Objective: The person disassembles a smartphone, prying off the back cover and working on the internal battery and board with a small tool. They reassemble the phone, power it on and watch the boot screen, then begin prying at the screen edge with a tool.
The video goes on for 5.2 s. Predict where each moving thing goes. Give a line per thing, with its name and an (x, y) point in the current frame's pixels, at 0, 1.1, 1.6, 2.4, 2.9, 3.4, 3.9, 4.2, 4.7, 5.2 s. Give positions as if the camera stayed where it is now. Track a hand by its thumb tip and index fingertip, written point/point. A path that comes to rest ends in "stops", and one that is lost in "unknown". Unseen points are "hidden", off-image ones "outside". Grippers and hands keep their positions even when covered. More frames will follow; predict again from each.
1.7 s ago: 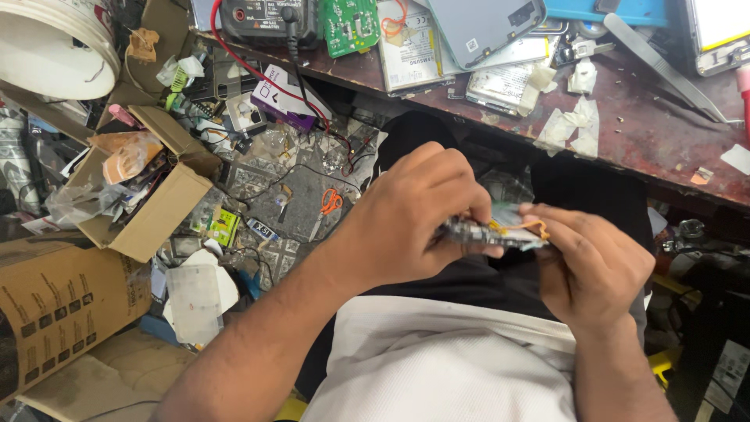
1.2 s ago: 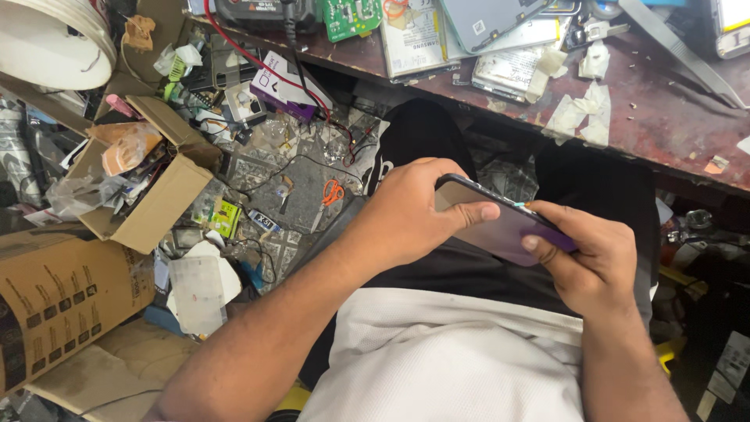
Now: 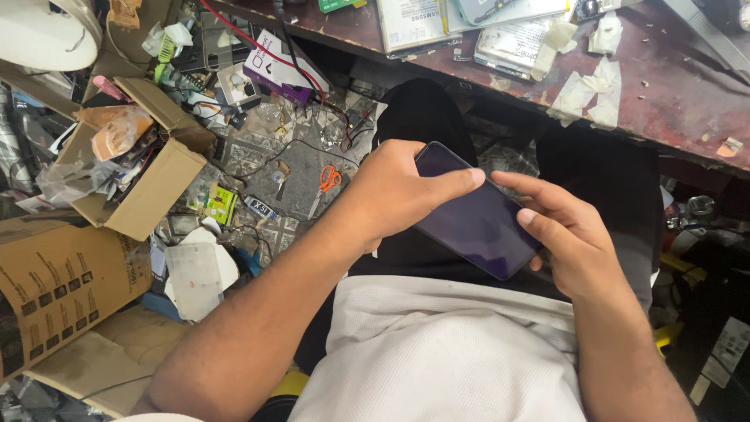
black smartphone with open back: (478, 213) (469, 215) (464, 196) (494, 184) (492, 183) (483, 182) stops
left hand: (478, 175)/(460, 188) (462, 150)/(437, 188) (413, 84)/(448, 144) (450, 127)/(484, 102) (454, 129)/(486, 97) (466, 141)/(472, 84) (463, 145)/(470, 89) (465, 146)/(472, 88) (465, 150)/(477, 91) (465, 150)/(478, 91)
right hand: (520, 217)/(499, 177) (504, 217)/(489, 184) (506, 230)/(495, 174) (481, 256)/(502, 160) (485, 242)/(503, 154) (477, 241)/(500, 154) (486, 225)/(492, 154) (483, 231)/(493, 154) (487, 234)/(494, 156) (489, 237)/(497, 157)

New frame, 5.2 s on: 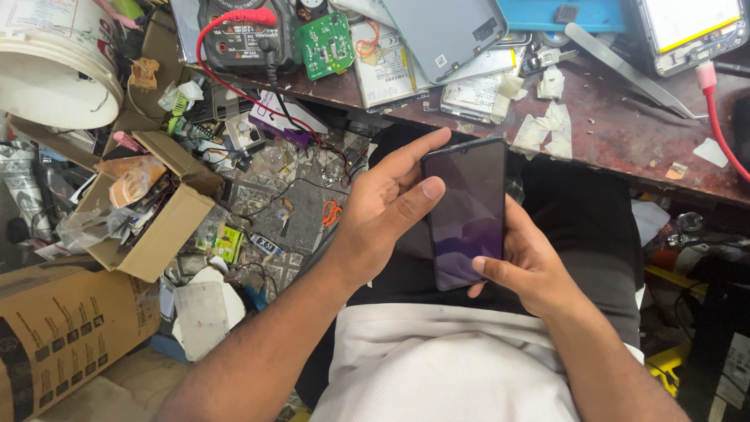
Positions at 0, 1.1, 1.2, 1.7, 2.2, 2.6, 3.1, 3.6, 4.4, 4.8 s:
left hand: (436, 186)/(448, 134) (440, 188)/(448, 136) (440, 189)/(449, 138) (439, 185)/(447, 137) (437, 182)/(445, 137) (444, 190)/(446, 136) (446, 191)/(444, 136) stops

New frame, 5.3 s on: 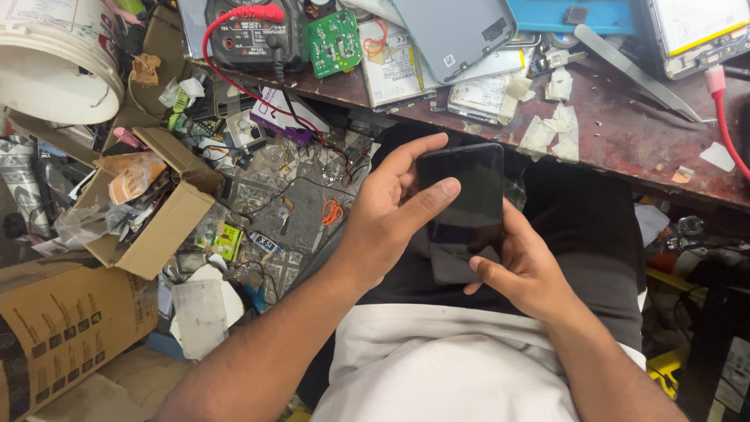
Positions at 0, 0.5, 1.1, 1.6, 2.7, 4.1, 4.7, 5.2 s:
black smartphone with open back: (464, 212) (461, 211) (457, 205) (486, 213) (468, 250) (465, 249) (465, 250) (461, 243)
left hand: (450, 190)/(446, 141) (459, 205)/(438, 141) (476, 251)/(435, 123) (483, 276)/(458, 207) (478, 231)/(457, 213) (486, 235)/(460, 211) (487, 237)/(458, 210) (482, 228)/(454, 203)
right hand: (476, 263)/(482, 192) (471, 252)/(481, 188) (494, 248)/(482, 198) (529, 226)/(606, 222) (498, 247)/(492, 241) (497, 249)/(494, 245) (496, 249)/(496, 249) (495, 241)/(494, 239)

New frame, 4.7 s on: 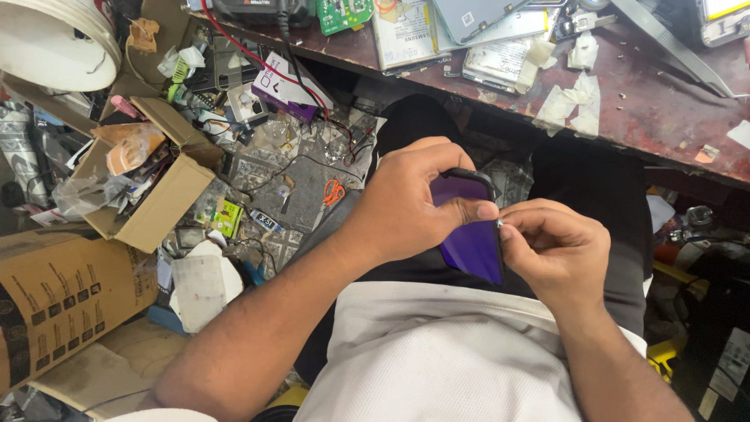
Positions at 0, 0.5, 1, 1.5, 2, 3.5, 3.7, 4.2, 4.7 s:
black smartphone with open back: (471, 227) (467, 220) (455, 204) (450, 201) (449, 202) (453, 200) (459, 193) (464, 210) (460, 215)
left hand: (497, 212)/(467, 185) (492, 203)/(463, 177) (476, 180)/(447, 167) (470, 168)/(439, 160) (469, 168)/(438, 162) (471, 168)/(439, 162) (476, 168)/(444, 160) (491, 208)/(459, 183) (491, 218)/(460, 188)
right hand: (503, 228)/(503, 228) (502, 220)/(501, 218) (487, 198)/(481, 197) (482, 189)/(474, 189) (482, 189)/(474, 187) (494, 182)/(484, 184) (501, 193)/(496, 190) (500, 229)/(495, 212) (500, 232)/(491, 218)

